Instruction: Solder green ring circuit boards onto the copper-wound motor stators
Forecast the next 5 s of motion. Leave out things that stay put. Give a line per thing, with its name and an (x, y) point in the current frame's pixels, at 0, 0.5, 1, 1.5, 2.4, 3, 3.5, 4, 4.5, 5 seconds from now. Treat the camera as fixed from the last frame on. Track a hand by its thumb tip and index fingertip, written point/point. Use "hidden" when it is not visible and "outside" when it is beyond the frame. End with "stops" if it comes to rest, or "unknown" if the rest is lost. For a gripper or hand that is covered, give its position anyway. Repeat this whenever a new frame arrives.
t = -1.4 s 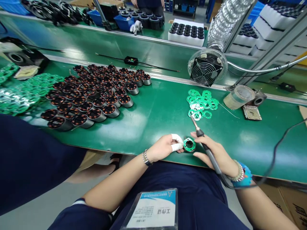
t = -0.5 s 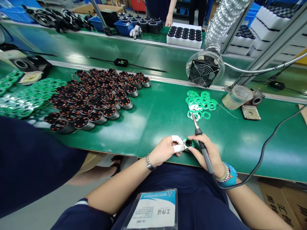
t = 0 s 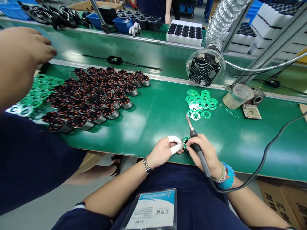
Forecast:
soldering iron: (198, 149) (225, 170) (237, 160) (250, 118) (214, 137) (203, 151) (197, 147) (224, 158) (221, 157) (220, 158)
motor stator with green ring board: (187, 144) (187, 144) (189, 143) (189, 119) (164, 64) (164, 64) (164, 64) hidden hidden hidden
copper-wound motor stator: (145, 80) (145, 80) (145, 80) (145, 80) (147, 80) (172, 139) (175, 145) (179, 143) stops
green ring circuit board: hidden hidden hidden hidden (204, 131) (192, 143) (188, 145) (191, 142) stops
left hand: (186, 147)/(182, 147) (184, 148)/(181, 146) (185, 147)/(181, 147) (189, 129)/(191, 112) (151, 83)/(148, 80) (169, 159)/(171, 129) (176, 151)/(176, 138) (175, 148)/(181, 138) stops
right hand: (191, 147)/(188, 144) (207, 162)/(200, 157) (220, 154)/(216, 146) (242, 106)/(242, 102) (207, 136)/(206, 127) (193, 148)/(190, 139) (189, 143)/(187, 137) (211, 151)/(208, 147) (207, 152)/(203, 149) (207, 153)/(202, 149)

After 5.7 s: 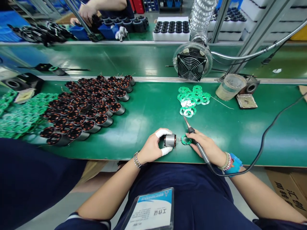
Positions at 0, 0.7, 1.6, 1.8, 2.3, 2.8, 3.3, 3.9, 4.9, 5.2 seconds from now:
soldering iron: (199, 147) (195, 147) (183, 140) (182, 143) (203, 147) (205, 147) (193, 139) (192, 142) (184, 143) (184, 144)
green ring circuit board: (186, 140) (176, 147) (173, 141) (171, 139) (175, 138) (176, 138) (175, 138) (176, 137) (173, 138) (173, 138)
left hand: (173, 148)/(172, 135) (169, 147)/(170, 143) (172, 138)/(172, 140) (171, 136)/(170, 137) (171, 136)/(169, 138) (171, 137)/(169, 138) (168, 141)/(171, 138) (175, 149)/(178, 147) (174, 142)/(171, 142) (173, 140)/(171, 141)
right hand: (193, 144)/(187, 138) (175, 155)/(177, 137) (174, 136)/(168, 134) (175, 137)/(169, 135) (190, 144)/(184, 141) (192, 145)/(186, 141) (178, 141)/(172, 131) (179, 141)/(176, 131) (174, 139)/(169, 133) (176, 138)/(170, 133)

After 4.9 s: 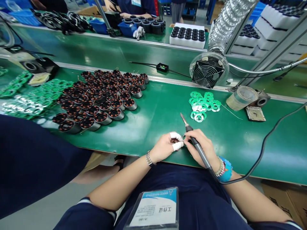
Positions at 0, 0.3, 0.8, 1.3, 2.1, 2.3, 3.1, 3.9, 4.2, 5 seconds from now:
soldering iron: (198, 147) (197, 148) (222, 160) (222, 157) (207, 155) (200, 152) (226, 169) (239, 161) (255, 118) (207, 123)
copper-wound motor stator: (185, 142) (184, 140) (186, 139) (186, 140) (193, 143) (189, 143) (189, 142) (193, 139) (197, 106) (154, 69)
green ring circuit board: (185, 141) (184, 138) (186, 137) (186, 139) (193, 142) (189, 142) (189, 141) (194, 138) (198, 104) (153, 67)
left hand: (186, 145)/(182, 144) (185, 143)/(182, 143) (184, 143)/(182, 143) (183, 143)/(181, 143) (189, 148)/(185, 149) (190, 150)/(184, 149) (185, 147)/(184, 148) (191, 151)/(186, 138) (189, 125)/(191, 109) (148, 77)/(143, 74)
right hand: (187, 141)/(184, 136) (189, 141)/(185, 136) (205, 154)/(199, 150) (203, 150)/(198, 144) (193, 149)/(192, 142) (189, 145)/(185, 142) (207, 160)/(199, 155) (220, 153)/(215, 147) (246, 109)/(249, 103) (200, 122)/(198, 115)

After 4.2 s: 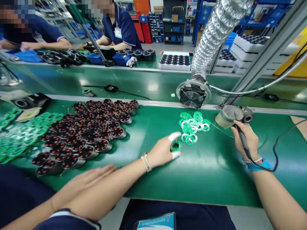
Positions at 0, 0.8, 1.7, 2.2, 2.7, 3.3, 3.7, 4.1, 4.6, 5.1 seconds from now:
soldering iron: (243, 139) (197, 148) (199, 188) (194, 191) (221, 198) (216, 195) (216, 194) (216, 196) (220, 197) (201, 190)
copper-wound motor stator: (176, 147) (132, 113) stops
green ring circuit board: (176, 146) (132, 111) stops
copper-wound motor stator: hidden (132, 103) (163, 180) (167, 182) (167, 177) (168, 177) stops
green ring circuit board: hidden (191, 143) (185, 176) (182, 177) (185, 175) (185, 175) (185, 175) (185, 175) (185, 175) (187, 177)
left hand: (179, 151)/(181, 133) (138, 104)/(133, 102) (160, 197)/(162, 161) (169, 195)/(168, 176) (169, 185)/(172, 173) (170, 183)/(173, 173) (169, 183)/(172, 171) (169, 182)/(172, 171) (168, 182)/(172, 171) (174, 185)/(172, 170)
right hand: (233, 130)/(234, 124) (190, 146)/(188, 140) (187, 185)/(185, 174) (183, 185)/(181, 179) (203, 185)/(199, 181) (202, 189)/(198, 185) (202, 189)/(197, 184) (201, 190)/(197, 185) (204, 189)/(200, 183) (196, 182)/(188, 178)

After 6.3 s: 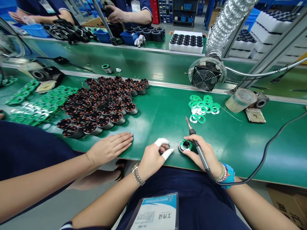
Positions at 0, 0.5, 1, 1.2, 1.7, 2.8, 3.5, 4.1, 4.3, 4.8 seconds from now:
soldering iron: (199, 150) (200, 150) (197, 150) (215, 157) (218, 158) (203, 150) (201, 154) (218, 162) (222, 163) (222, 159)
left hand: (173, 149)/(173, 145) (182, 143)/(182, 144) (183, 144)/(180, 144) (181, 143)/(179, 145) (181, 144)/(179, 145) (183, 155)/(186, 152) (184, 147)/(182, 148) stops
right hand: (184, 151)/(185, 139) (185, 152)/(185, 139) (188, 144)/(184, 139) (198, 150)/(194, 145) (202, 154)/(196, 150) (189, 148)/(187, 138) (188, 153)/(189, 142) (201, 155)/(196, 147) (204, 156)/(197, 152) (204, 154)/(198, 148)

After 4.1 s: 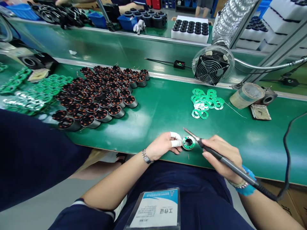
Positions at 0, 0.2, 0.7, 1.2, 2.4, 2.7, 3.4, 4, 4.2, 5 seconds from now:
soldering iron: (223, 160) (227, 161) (227, 157) (207, 151) (230, 166) (229, 167) (265, 118) (209, 118) (203, 120) (206, 156)
copper-wound motor stator: (188, 144) (188, 143) (188, 143) (189, 144) (189, 147) (189, 147) (189, 147) (174, 65) (167, 62) (167, 62)
green ring circuit board: (189, 142) (189, 142) (188, 142) (189, 143) (189, 145) (190, 145) (190, 146) (175, 62) (167, 59) (167, 59)
green ring circuit board: hidden hidden hidden hidden hidden hidden hidden (198, 110) (196, 112) (198, 146)
left hand: (186, 144)/(182, 145) (186, 144)/(183, 145) (185, 144)/(182, 145) (184, 154)/(187, 152) (185, 147)/(183, 149) (184, 147)/(183, 148) (190, 157)/(195, 134) (178, 69)/(170, 57) (167, 63)/(158, 50) (169, 134)/(174, 123)
right hand: (205, 152)/(200, 144) (207, 154)/(200, 149) (207, 151)/(201, 145) (193, 148)/(192, 137) (210, 159)/(204, 153) (208, 159)/(201, 155) (257, 108)/(261, 100) (202, 117)/(200, 111) (197, 117)/(195, 113) (201, 151)/(196, 146)

